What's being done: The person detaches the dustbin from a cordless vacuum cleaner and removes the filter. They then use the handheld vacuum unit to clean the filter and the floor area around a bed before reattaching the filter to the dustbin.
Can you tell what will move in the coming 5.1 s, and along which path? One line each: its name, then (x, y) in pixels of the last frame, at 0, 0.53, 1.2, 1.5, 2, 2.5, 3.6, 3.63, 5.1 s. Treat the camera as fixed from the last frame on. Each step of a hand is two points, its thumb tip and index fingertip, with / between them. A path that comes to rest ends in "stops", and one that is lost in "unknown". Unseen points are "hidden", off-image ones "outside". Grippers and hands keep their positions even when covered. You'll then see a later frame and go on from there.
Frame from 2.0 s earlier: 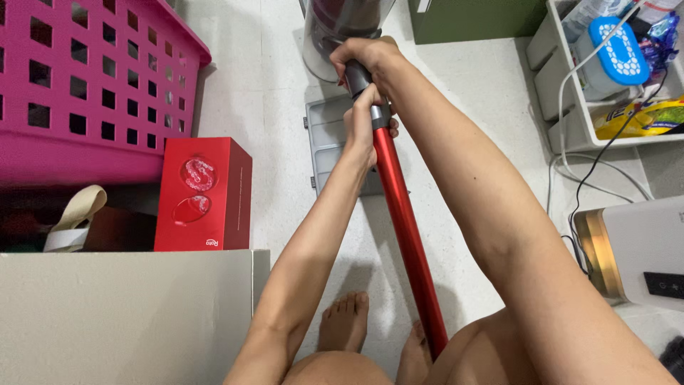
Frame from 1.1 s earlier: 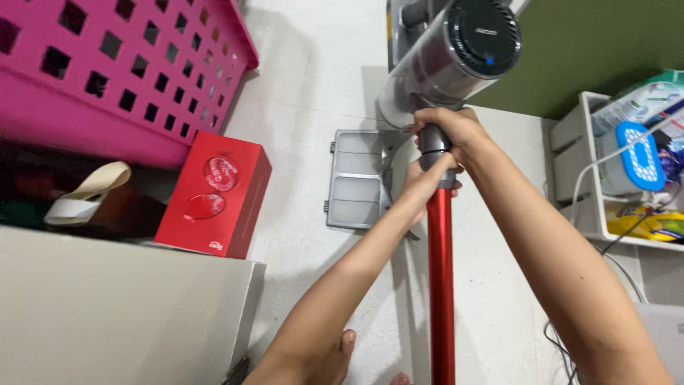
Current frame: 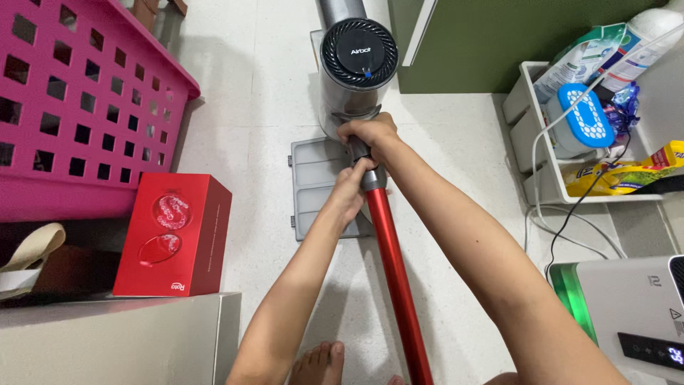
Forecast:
grey handheld vacuum unit: (356, 70) (365, 67) (341, 80) (346, 82) (354, 67) (375, 67) (394, 68) (394, 70) outside
red vacuum wand with floor head: (399, 283) (399, 281) (390, 277) (394, 278) (392, 286) (402, 285) (451, 308) (455, 309) (540, 351)
left hand: (373, 161)/(377, 165) (376, 147)/(383, 158) (362, 133)/(370, 147) (368, 132)/(375, 145) (371, 161)/(368, 162) (382, 145)/(375, 154) (455, 210)/(429, 210) (459, 209)/(430, 209) (619, 283)/(626, 350)
right hand: (343, 137)/(353, 134) (348, 125)/(360, 128) (331, 114)/(338, 113) (337, 108)/(343, 107) (342, 129)/(362, 126) (356, 123)/(368, 122) (383, 62)/(391, 66) (386, 63)/(394, 67) outside

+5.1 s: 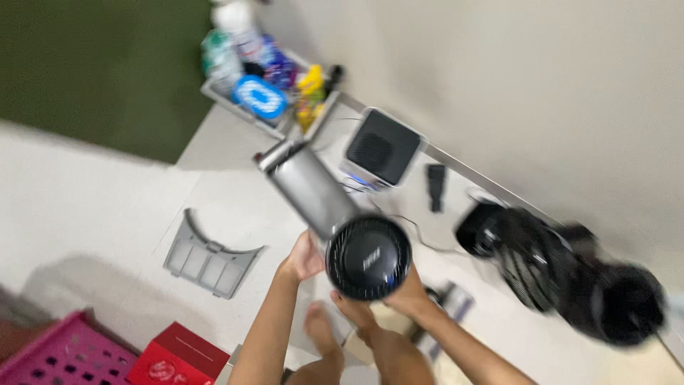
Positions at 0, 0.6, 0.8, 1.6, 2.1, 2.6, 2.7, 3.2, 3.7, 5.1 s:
grey handheld vacuum unit: (347, 235) outside outside outside (674, 343) (656, 340) (656, 339) (639, 347) (620, 355) (604, 341)
left hand: (318, 222)/(347, 233) (535, 348)/(548, 376) (600, 340)/(608, 351) outside outside (655, 323)/(667, 326) (654, 323)/(663, 327) (592, 310)/(586, 314) (580, 299)/(581, 306) (574, 325)/(573, 336)
right hand: (364, 287)/(374, 256) outside outside outside outside outside/(682, 347) outside outside outside outside

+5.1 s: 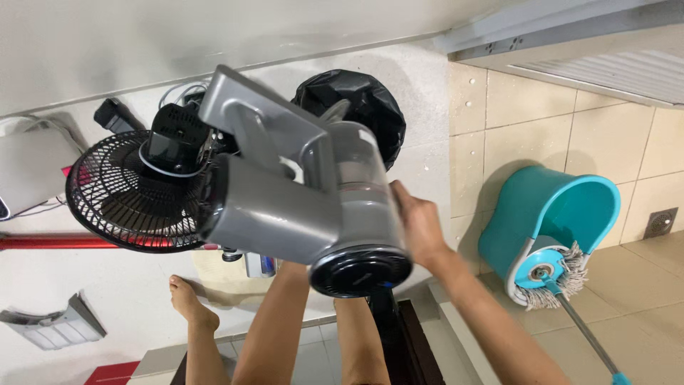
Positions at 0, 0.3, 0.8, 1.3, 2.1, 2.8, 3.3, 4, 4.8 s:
grey handheld vacuum unit: (315, 203) (285, 209) (284, 226) (343, 224) (135, 381) outside outside outside outside
left hand: (314, 188)/(333, 192) (333, 172)/(337, 171) (350, 177)/(347, 172) (270, 164)/(297, 164) (61, 297)/(98, 274) outside outside (32, 255)/(23, 242) outside
right hand: (394, 208)/(390, 185) (346, 232)/(362, 199) (347, 253)/(365, 220) (402, 264)/(414, 214) outside/(146, 359) outside outside outside outside

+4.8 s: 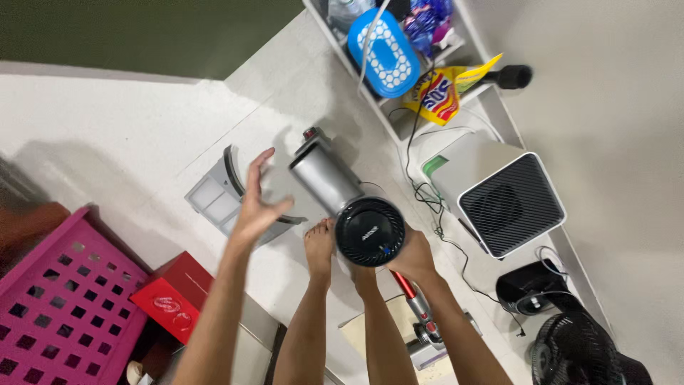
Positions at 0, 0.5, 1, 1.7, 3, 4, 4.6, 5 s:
grey handheld vacuum unit: (355, 212) (368, 243) (395, 207) (327, 231) (320, 332) (315, 326) (301, 322) (307, 335)
black crevice nozzle: (507, 77) (507, 77) (507, 77) (537, 107) (424, 146) (379, 118) (297, 125) (269, 160)
left hand: (301, 202)/(279, 153) (326, 287)/(339, 220) (355, 265)/(359, 204) (320, 295)/(302, 250) outside/(285, 340) outside/(295, 335) outside/(297, 343) outside/(324, 357)
right hand: (379, 254)/(387, 231) (428, 267)/(426, 216) (467, 213)/(462, 163) (548, 143)/(579, 142) (368, 195)/(375, 217) (335, 211)/(315, 214) (295, 116)/(300, 122) (283, 187)/(291, 187)

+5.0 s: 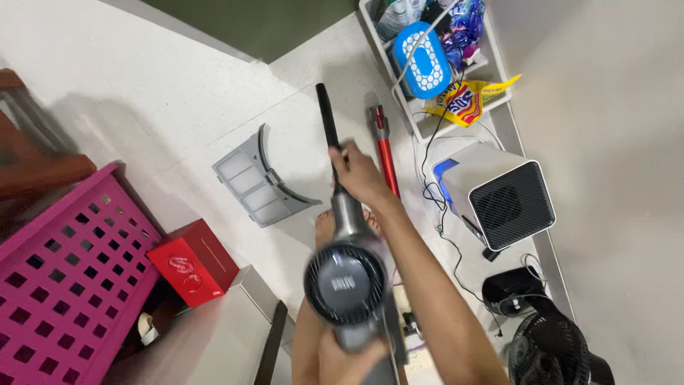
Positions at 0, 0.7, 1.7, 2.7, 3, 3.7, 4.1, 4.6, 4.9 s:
grey handheld vacuum unit: (346, 278) (334, 229) (332, 195) (361, 149) (370, 129) (369, 188) (341, 212) (383, 249) (392, 211)
black crevice nozzle: (330, 130) (318, 149) (292, 117) (336, 66) (353, 44) (365, 102) (317, 131) (367, 161) (379, 121)
left hand: (382, 329)/(357, 299) (338, 223)/(349, 237) (345, 191)/(344, 206) (377, 149)/(376, 169) (386, 130)/(382, 148) (386, 198)/(367, 213) (357, 213)/(349, 215) (402, 260)/(386, 247) (414, 222)/(389, 213)
right hand: (337, 155)/(339, 158) (352, 301)/(361, 249) (344, 242)/(346, 235) (358, 206)/(381, 192) (364, 190)/(373, 180) (350, 225)/(366, 205) (335, 256)/(342, 236) (376, 300)/(383, 288) (379, 262)/(382, 247)

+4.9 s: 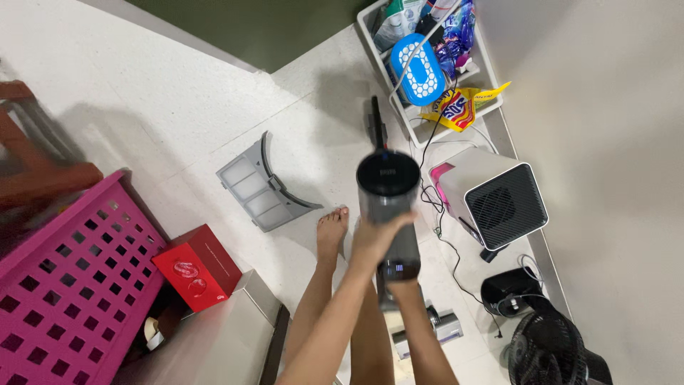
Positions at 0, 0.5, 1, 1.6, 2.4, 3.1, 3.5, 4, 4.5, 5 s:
grey handheld vacuum unit: (391, 209) (332, 196) (362, 231) (287, 179) (244, 218) (185, 221) (181, 214) (282, 281) (291, 327) (368, 306)
grey mesh filter: (261, 189) (261, 189) (261, 189) (261, 189) (277, 186) (265, 267) (288, 298) (314, 346) (315, 375) (313, 377)
black crevice nozzle: (377, 123) (303, 129) (336, 156) (225, 124) (176, 197) (118, 224) (116, 228) (217, 283) (239, 310) (335, 253)
left hand: (413, 216)/(389, 210) (345, 188)/(351, 200) (360, 233)/(349, 245) (259, 205)/(228, 219) (279, 238)/(288, 239) (268, 288)/(272, 287) (287, 325)/(293, 322) (308, 370)/(317, 370) outside outside
right hand: (380, 260)/(383, 245) (344, 242)/(351, 222) (365, 285)/(368, 275) (316, 218)/(320, 196) (280, 249)/(288, 247) (215, 240)/(223, 239) (203, 230)/(210, 231) (303, 303)/(306, 302) (322, 350)/(325, 339) (384, 349)/(388, 346)

